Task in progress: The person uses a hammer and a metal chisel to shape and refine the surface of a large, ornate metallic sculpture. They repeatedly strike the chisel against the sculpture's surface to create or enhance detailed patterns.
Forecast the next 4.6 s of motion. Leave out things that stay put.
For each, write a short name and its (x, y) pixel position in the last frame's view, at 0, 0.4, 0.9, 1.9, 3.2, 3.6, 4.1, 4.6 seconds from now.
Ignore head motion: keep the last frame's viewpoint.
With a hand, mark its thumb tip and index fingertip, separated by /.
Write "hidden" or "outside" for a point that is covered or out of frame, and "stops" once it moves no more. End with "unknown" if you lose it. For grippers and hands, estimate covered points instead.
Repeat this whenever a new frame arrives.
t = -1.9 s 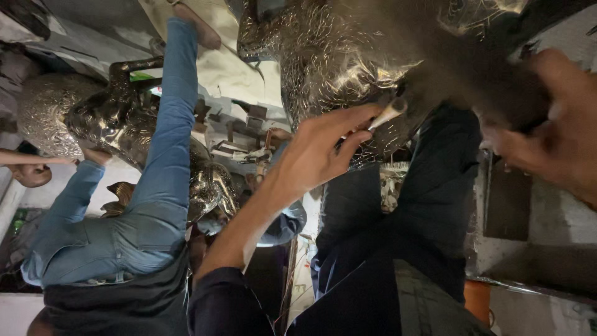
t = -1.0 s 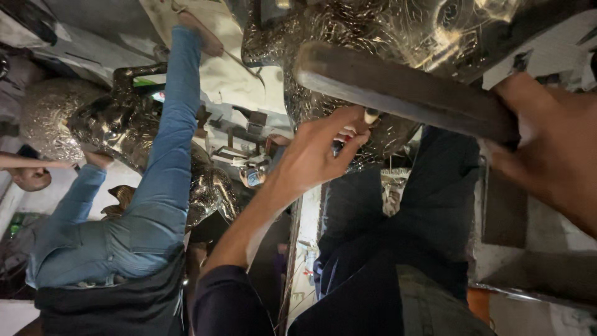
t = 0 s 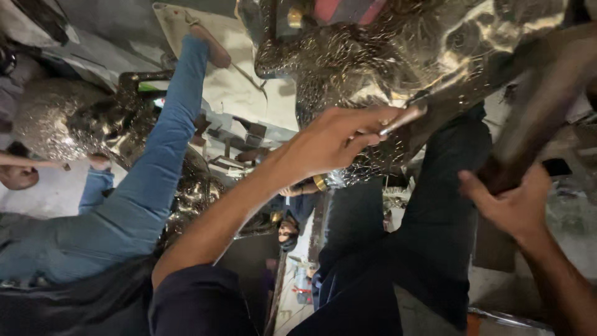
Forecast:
wooden-handled metal chisel: (398, 121) (415, 143) (414, 145) (386, 127) (416, 152) (400, 132) (352, 129) (394, 147)
flat dark wooden mallet: (536, 112) (526, 110) (520, 121) (419, 101) (540, 155) (520, 128) (402, 87) (453, 130)
left hand: (377, 138)/(402, 112) (393, 147)/(419, 135) (378, 141)/(416, 132) (368, 143)/(381, 122) (385, 151)/(420, 145) (374, 143)/(395, 128) (357, 145)/(359, 120) (373, 149)/(395, 135)
right hand: (464, 173)/(481, 166) (487, 169)/(507, 146) (471, 163)/(492, 158) (475, 146)/(487, 124) (474, 176)/(485, 178) (495, 168)/(520, 153) (480, 136)/(486, 106) (499, 181)/(516, 157)

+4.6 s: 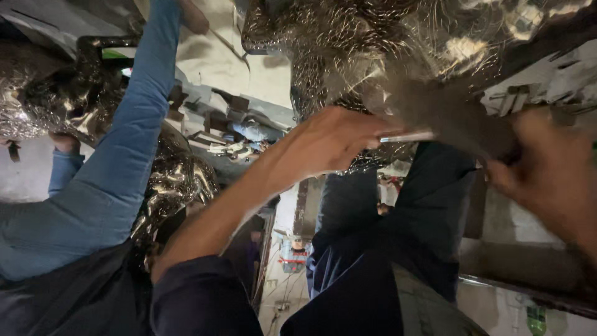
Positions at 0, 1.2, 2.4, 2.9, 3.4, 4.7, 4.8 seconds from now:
wooden-handled metal chisel: (399, 138) (399, 120) (331, 155) (400, 124) (380, 124) (372, 132) (371, 144)
flat dark wooden mallet: (452, 117) (548, 80) (438, 105) (584, 90) (561, 43) (492, 53) (440, 114)
left hand: (377, 140)/(402, 126) (375, 137)/(394, 114) (357, 146)/(354, 139) (371, 136)/(397, 114) (362, 137)/(377, 122) (360, 148)/(367, 133) (360, 150)/(366, 145)
right hand: (494, 170)/(513, 147) (489, 139)/(494, 116) (521, 114)/(512, 77) (519, 136)/(525, 99) (494, 104)/(490, 67) (497, 110)/(500, 79) (513, 128)/(520, 99)

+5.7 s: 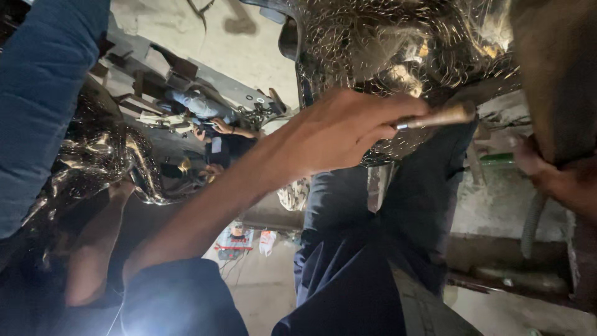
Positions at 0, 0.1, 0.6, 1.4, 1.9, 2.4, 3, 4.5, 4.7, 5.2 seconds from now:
wooden-handled metal chisel: (427, 119) (427, 123) (430, 126) (337, 151) (348, 115) (379, 118) (416, 122) (337, 156) (330, 158) (310, 118)
flat dark wooden mallet: (558, 75) (540, 79) (577, 132) (450, 76) (464, 40) outside outside (441, 87) (378, 111) (394, 63)
left hand: (394, 128)/(426, 113) (391, 132)/(424, 114) (385, 126)/(434, 115) (361, 137)/(359, 126) (357, 131)/(346, 106) (373, 138)/(365, 114) (375, 135)/(399, 114) (364, 142)/(364, 128) (354, 141)/(347, 129) (336, 126)/(316, 104)
right hand: (490, 149)/(510, 131) (492, 142)/(512, 122) (492, 162)/(512, 142) (540, 98)/(558, 68) (549, 97)/(565, 63) (558, 124)/(574, 93) (552, 137)/(571, 105) (556, 92)/(555, 51) (497, 107)/(494, 63) (498, 90)/(506, 42)

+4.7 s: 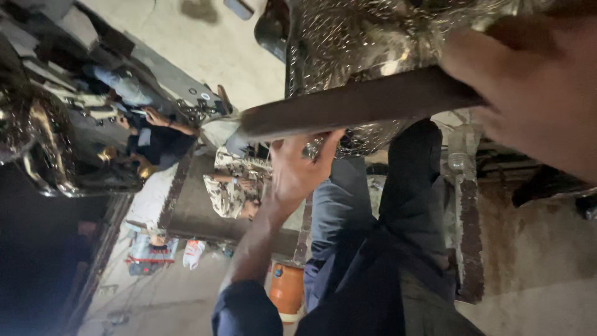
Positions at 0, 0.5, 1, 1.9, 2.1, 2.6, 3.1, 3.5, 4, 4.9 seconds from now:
wooden-handled metal chisel: (312, 146) (304, 99) (398, 69) (399, 71) (408, 68) (418, 89) (432, 80) (433, 84) (405, 74) (352, 102)
flat dark wooden mallet: (364, 105) (383, 63) (563, 77) hidden hidden hidden hidden (518, 29) (510, 18) (384, 57)
left hand: (337, 132)/(334, 118) (328, 112)/(313, 85) (383, 100)/(391, 63) (390, 87)/(397, 63) (388, 94)/(402, 68) (375, 113)/(397, 97) (382, 98)/(419, 75) (390, 104)/(419, 80) (381, 98)/(394, 71) (368, 106)/(359, 95)
right hand: (464, 111)/(469, 73) (465, 97)/(476, 59) (482, 141)/(489, 116) (515, 141)/(516, 148) (527, 135)/(529, 140) (511, 125)/(513, 123) (506, 118)/(506, 109) (498, 97)/(497, 82) (505, 87)/(501, 63) (506, 51)/(494, 26)

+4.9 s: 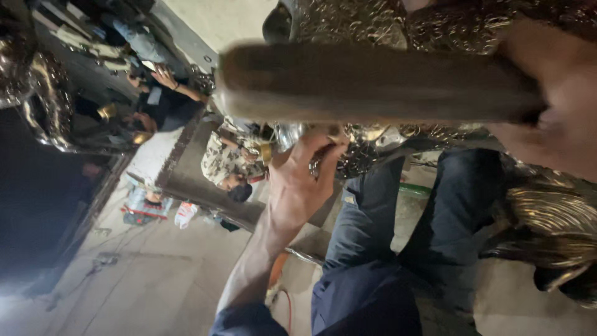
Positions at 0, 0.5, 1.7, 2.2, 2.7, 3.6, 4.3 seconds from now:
wooden-handled metal chisel: (326, 136) (315, 173) hidden (317, 178) (329, 138) (375, 123) (381, 114)
flat dark wooden mallet: (382, 84) (354, 126) (244, 185) (311, 154) (379, 94) (442, 83) (440, 89)
left hand: (342, 143)/(333, 133) (337, 154)/(317, 141) (347, 173)/(338, 161) (338, 158)/(330, 150) (349, 140)/(341, 123) (363, 138)/(363, 115) (368, 131)/(373, 109)
right hand: (503, 108)/(498, 79) (457, 96)/(478, 91) (360, 157)/(372, 118) (426, 130)/(421, 107) (484, 111)/(483, 89) (504, 133)/(507, 116) (482, 139)/(494, 120)

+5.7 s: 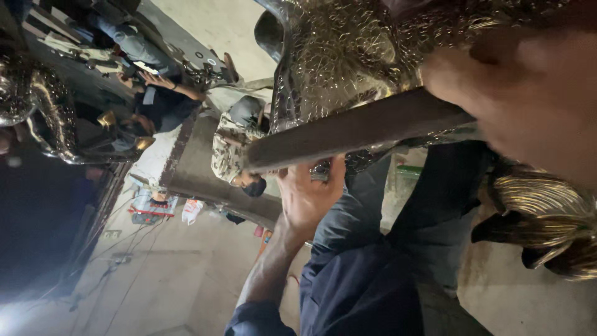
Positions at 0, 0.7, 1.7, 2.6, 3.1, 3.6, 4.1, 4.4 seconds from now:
wooden-handled metal chisel: (321, 170) (319, 168) (390, 126) (396, 141) (382, 135) (361, 125) (395, 141) (387, 153)
flat dark wooden mallet: (359, 129) (297, 135) (444, 73) (452, 106) (425, 103) (403, 70) (502, 122) (426, 152)
left hand: (340, 154)/(327, 145) (341, 150)/(320, 144) (366, 143)/(387, 119) (370, 148)/(401, 130) (360, 153)/(379, 129) (357, 145)/(362, 118) (377, 148)/(397, 140) (368, 144)/(397, 146)
right hand: (458, 99)/(473, 76) (424, 105)/(405, 70) (482, 134)/(491, 117) (503, 160)/(481, 145) (484, 137)/(476, 122) (495, 119)/(487, 107) (463, 149)/(462, 147) (452, 190)/(456, 185)

